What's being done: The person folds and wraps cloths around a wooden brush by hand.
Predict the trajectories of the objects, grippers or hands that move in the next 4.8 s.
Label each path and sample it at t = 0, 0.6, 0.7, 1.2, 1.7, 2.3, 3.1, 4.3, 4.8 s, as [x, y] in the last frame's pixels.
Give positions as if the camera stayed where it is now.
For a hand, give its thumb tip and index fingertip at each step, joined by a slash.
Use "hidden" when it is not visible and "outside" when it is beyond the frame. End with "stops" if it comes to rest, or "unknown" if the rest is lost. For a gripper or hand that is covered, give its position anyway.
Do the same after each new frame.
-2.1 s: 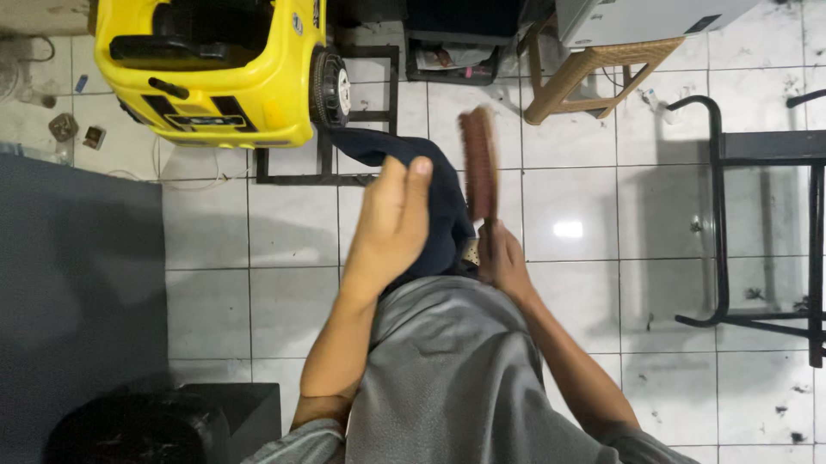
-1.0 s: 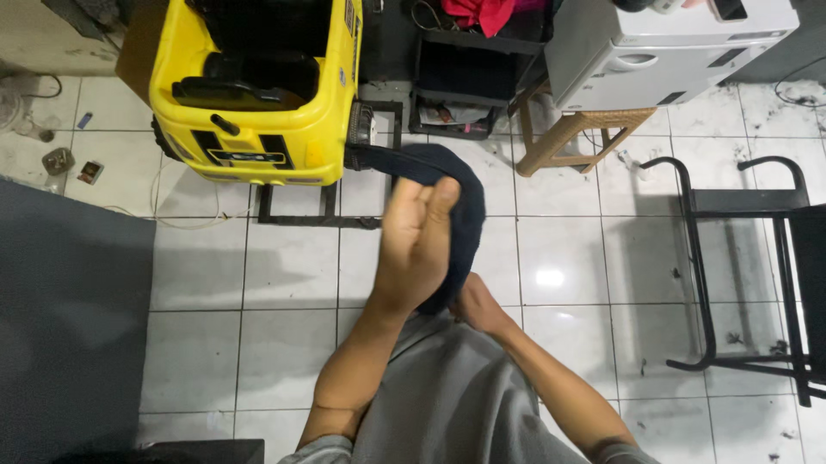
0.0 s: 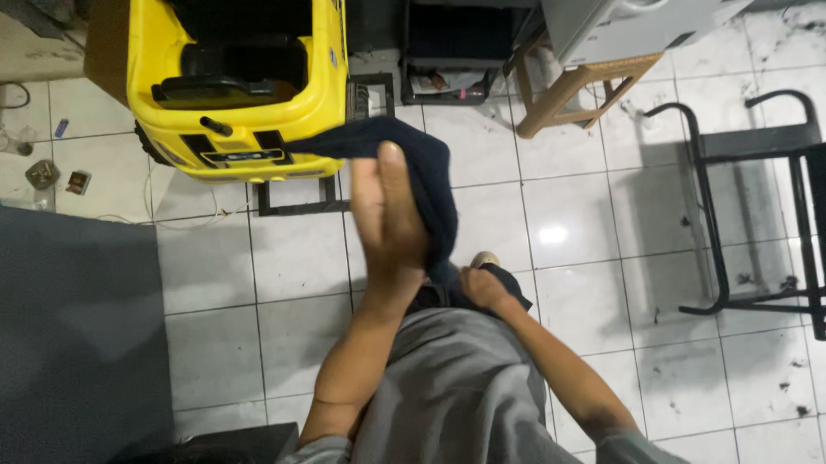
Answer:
dark navy towel: [426, 174] [478, 169] [486, 167] [503, 143] [477, 139] [506, 145] [545, 136] [502, 189] [533, 190]
wooden brush: hidden [472, 172] [483, 170] [531, 160] [478, 234] hidden hidden [503, 216] [469, 236]
left hand: [391, 151]/[417, 169] [445, 144]/[446, 119] [439, 140]/[437, 113] [447, 144]/[446, 131] [405, 159]/[432, 159] [483, 165]/[476, 144] [537, 125]/[547, 96] [467, 175]/[470, 148] [509, 144]/[506, 134]
right hand: [456, 276]/[458, 263] [490, 244]/[474, 245] [464, 253]/[458, 242] [542, 222]/[525, 238] [493, 250]/[493, 247] [471, 261]/[463, 253] [483, 241]/[476, 243] [507, 233]/[505, 250] [485, 246]/[481, 252]

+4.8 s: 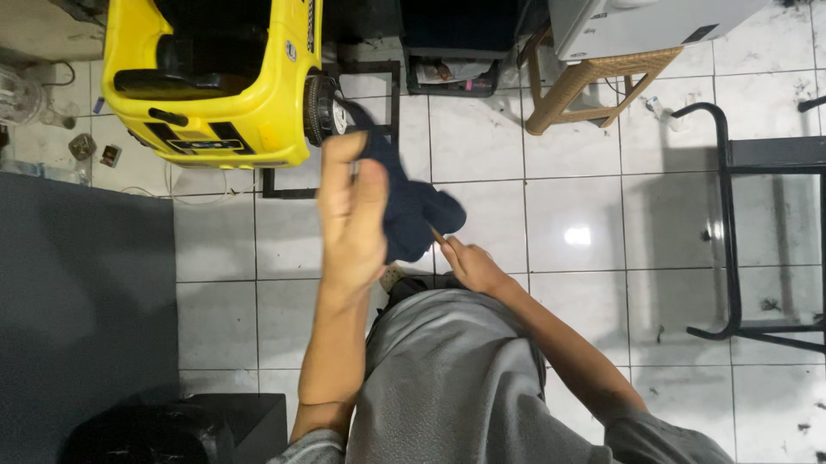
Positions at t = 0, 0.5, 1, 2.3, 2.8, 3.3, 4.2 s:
dark navy towel: [407, 206] [434, 208] [360, 231] [434, 254] [440, 264] [419, 190] [444, 232]
wooden brush: [439, 237] [500, 174] [464, 261] [485, 197] [488, 191] [492, 215] [512, 253]
left hand: [373, 159]/[382, 148] [413, 194]/[411, 173] [307, 200]/[293, 165] [384, 270]/[390, 239] [374, 254]/[372, 241] [381, 279]/[392, 269] [384, 289]/[399, 280]
right hand: [453, 249]/[452, 255] [501, 230]/[484, 254] [477, 269]/[476, 267] [520, 253]/[521, 247] [521, 234]/[515, 230] [534, 262]/[521, 248] [521, 286]/[514, 281]

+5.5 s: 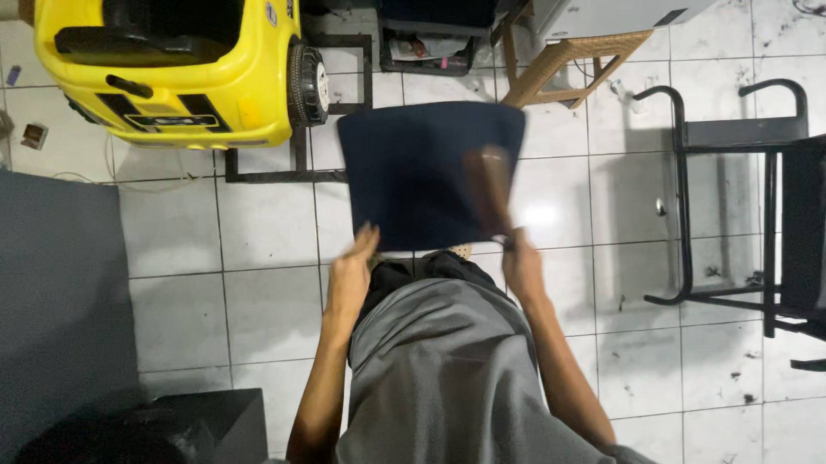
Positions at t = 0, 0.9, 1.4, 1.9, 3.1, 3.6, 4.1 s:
dark navy towel: [426, 174] [488, 257] [501, 224] [452, 232] [468, 200] [392, 207] [435, 218]
wooden brush: [490, 193] [559, 188] [629, 206] [466, 249] [458, 183] [452, 212] [426, 242]
left hand: [354, 265]/[370, 241] [467, 272]/[473, 261] [513, 235]/[509, 231] [399, 191]/[409, 190] [448, 160]/[454, 159] [329, 157]/[334, 156] [393, 164]/[415, 175]
right hand: [513, 250]/[516, 238] [530, 267]/[526, 252] [603, 260]/[559, 274] [475, 257]/[483, 268] [491, 236]/[481, 272] [468, 232]/[471, 251] [439, 249]/[440, 264]

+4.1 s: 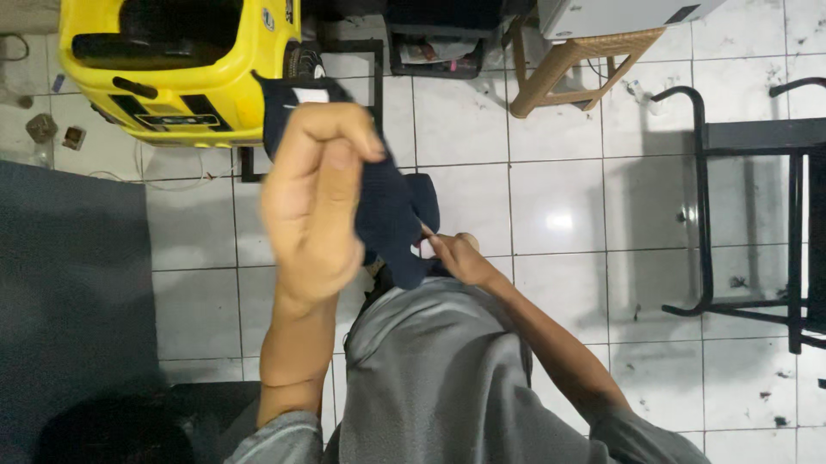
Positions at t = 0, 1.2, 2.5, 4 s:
dark navy towel: [387, 193] [376, 194] [355, 186] [401, 228]
wooden brush: [427, 232] [451, 180] [411, 207] [422, 210]
left hand: [341, 139]/[369, 152] [353, 187]/[331, 126] [333, 175]/[257, 84] [395, 233]/[402, 163]
right hand: [439, 239]/[441, 255] [465, 213]/[464, 235] [436, 229]/[442, 249] [453, 222]/[457, 254]

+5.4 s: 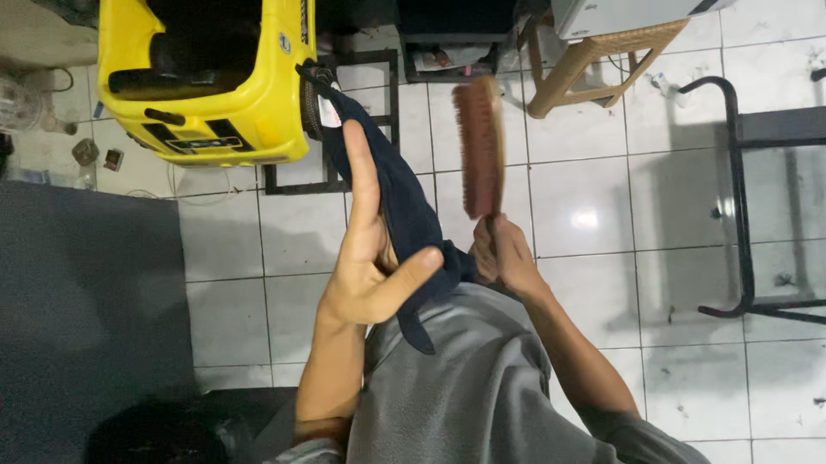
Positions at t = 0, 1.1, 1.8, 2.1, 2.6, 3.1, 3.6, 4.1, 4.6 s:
dark navy towel: [407, 213] [396, 150] [397, 167] [359, 187] [434, 115] [376, 177] [340, 183] [405, 156] [326, 196]
wooden brush: [483, 161] [449, 240] [458, 231] [460, 228] [463, 206] [466, 181] [438, 249] [457, 170] [470, 211]
left hand: [437, 243]/[354, 126] [398, 171]/[267, 72] [396, 164]/[259, 89] [338, 157]/[190, 89] [415, 120]/[290, 74] [329, 133]/[207, 94] [364, 170]/[230, 99] [374, 176]/[264, 90] [287, 186]/[146, 136]
right hand: [500, 223]/[490, 251] [448, 238]/[446, 232] [448, 263]/[455, 266] [476, 248]/[484, 255] [458, 240]/[455, 255] [492, 226]/[486, 248] [447, 248]/[449, 254] [485, 230]/[486, 265] [485, 228]/[486, 248]

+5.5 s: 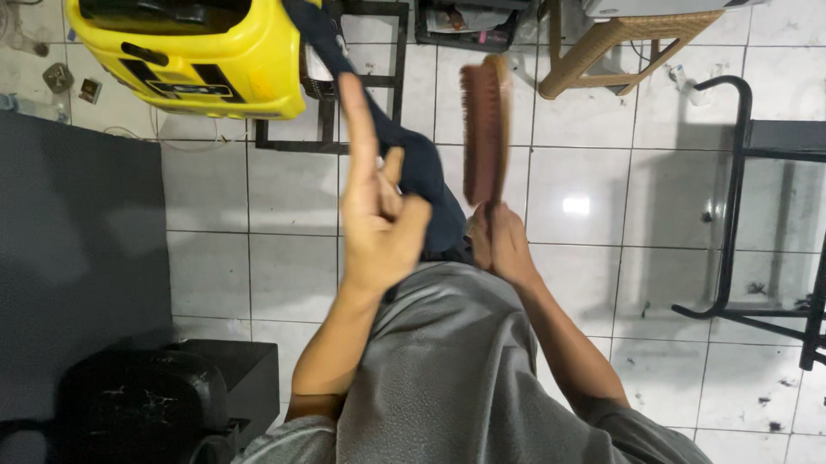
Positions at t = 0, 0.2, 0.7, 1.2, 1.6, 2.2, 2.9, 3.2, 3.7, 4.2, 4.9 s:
dark navy towel: [419, 174] [430, 169] [391, 196] [340, 246] [369, 204] [388, 267] [389, 188] [408, 202] [449, 173] [439, 201] [428, 228]
wooden brush: [488, 142] [428, 124] [462, 161] [433, 194] [437, 161] [417, 206] [486, 192] [444, 261] [599, 250] [485, 171] [466, 211]
left hand: [409, 195]/[331, 87] [434, 224]/[380, 106] [379, 258]/[361, 134] [327, 330]/[276, 209] [380, 252]/[310, 202] [340, 255]/[331, 244] [324, 203]/[322, 190] [359, 260]/[373, 255] [342, 185]/[343, 178] [365, 203]/[381, 186] [372, 241]/[382, 236]
right hand: [500, 214]/[483, 231] [449, 235]/[446, 248] [483, 203]/[477, 232] [448, 209]/[457, 232] [434, 253]/[436, 236] [445, 298]/[460, 274] [515, 225]/[521, 208] [494, 275]/[478, 255] [571, 226]/[576, 209] [531, 225]/[524, 199] [506, 252]/[495, 238]

